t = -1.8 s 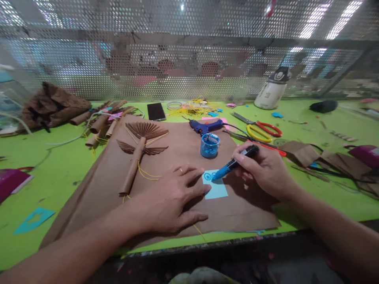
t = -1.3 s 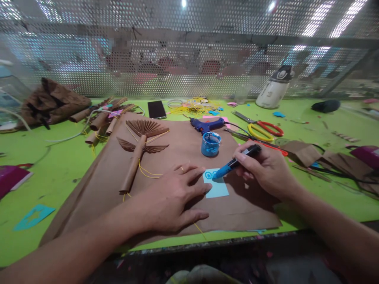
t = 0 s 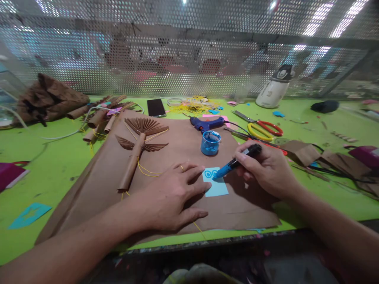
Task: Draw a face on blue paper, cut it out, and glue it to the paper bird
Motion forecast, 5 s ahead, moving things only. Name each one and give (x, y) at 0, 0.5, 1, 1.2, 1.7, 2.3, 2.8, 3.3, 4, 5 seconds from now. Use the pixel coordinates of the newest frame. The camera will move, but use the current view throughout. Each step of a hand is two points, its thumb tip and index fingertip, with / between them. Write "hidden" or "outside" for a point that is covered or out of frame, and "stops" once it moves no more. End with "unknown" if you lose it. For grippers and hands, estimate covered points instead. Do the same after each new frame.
blue and black paint marker: (236, 162) (237, 161) (236, 161) (237, 161) (238, 160) (245, 156) (238, 114) (226, 125) (234, 122) (240, 161)
right hand: (233, 154)/(237, 159) (234, 154)/(237, 160) (233, 153)/(238, 160) (233, 153)/(238, 161) (234, 152)/(240, 160) (246, 145)/(248, 151) (238, 103)/(242, 115) (224, 117)/(230, 126) (235, 111)/(239, 122) (243, 152)/(243, 156)

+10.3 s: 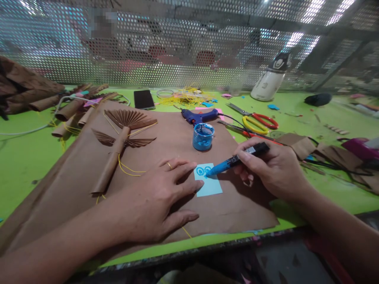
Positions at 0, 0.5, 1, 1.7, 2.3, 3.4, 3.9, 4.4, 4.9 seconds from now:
blue and black paint marker: (236, 160) (236, 160) (237, 160) (237, 161) (238, 161) (255, 145) (254, 106) (211, 112) (228, 110)
right hand: (236, 154)/(238, 161) (235, 154)/(236, 159) (235, 154)/(236, 159) (236, 155)/(238, 162) (235, 154)/(238, 161) (258, 134)/(258, 140) (258, 93)/(260, 104) (207, 105)/(216, 116) (226, 101)/(233, 112)

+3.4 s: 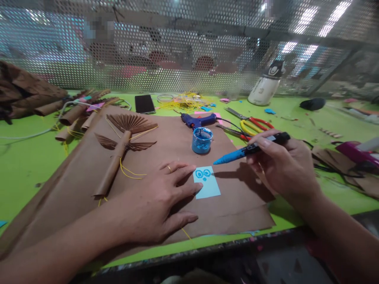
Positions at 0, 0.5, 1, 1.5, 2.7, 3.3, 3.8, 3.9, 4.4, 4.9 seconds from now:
blue and black paint marker: (251, 149) (249, 113) (209, 118) (226, 116) (252, 152) (240, 160) (237, 160) (235, 164) (232, 168) (235, 165)
left hand: (194, 216)/(201, 189) (193, 217)/(200, 190) (191, 222)/(198, 193) (194, 221)/(200, 190) (193, 231)/(193, 207) (188, 228)/(202, 200) (189, 222)/(201, 199) stops
right hand: (253, 139)/(253, 143) (251, 101)/(254, 111) (205, 111)/(214, 121) (223, 107)/(230, 117) (252, 142)/(251, 149) (240, 149)/(240, 157) (239, 152)/(238, 156) (236, 153)/(236, 157) (232, 162)/(232, 164) (235, 159)/(235, 160)

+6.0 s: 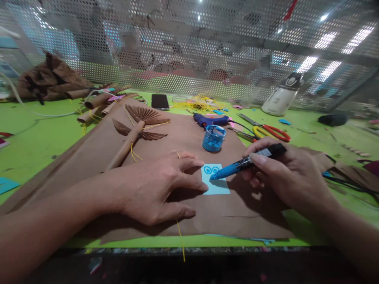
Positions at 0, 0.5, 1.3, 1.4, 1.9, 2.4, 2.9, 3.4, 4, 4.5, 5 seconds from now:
blue and black paint marker: (248, 162) (246, 163) (245, 164) (246, 164) (249, 166) (253, 161) (249, 164) (249, 164) (253, 159) (250, 162) (259, 155)
right hand: (247, 154)/(249, 160) (245, 156)/(246, 161) (244, 158)/(246, 163) (245, 159)/(247, 164) (246, 159)/(248, 164) (252, 155)/(254, 160) (247, 158)/(250, 162) (246, 157)/(249, 161) (251, 151)/(254, 157) (247, 154)/(251, 160) (258, 147)/(259, 153)

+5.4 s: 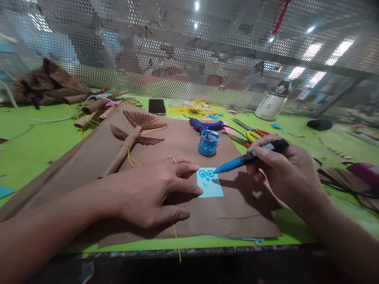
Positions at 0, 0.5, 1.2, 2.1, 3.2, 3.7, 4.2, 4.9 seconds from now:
blue and black paint marker: (250, 157) (243, 122) (239, 115) (243, 164) stops
right hand: (253, 147)/(255, 151) (247, 110)/(250, 117) (241, 109)/(244, 116) (242, 158)/(241, 160) stops

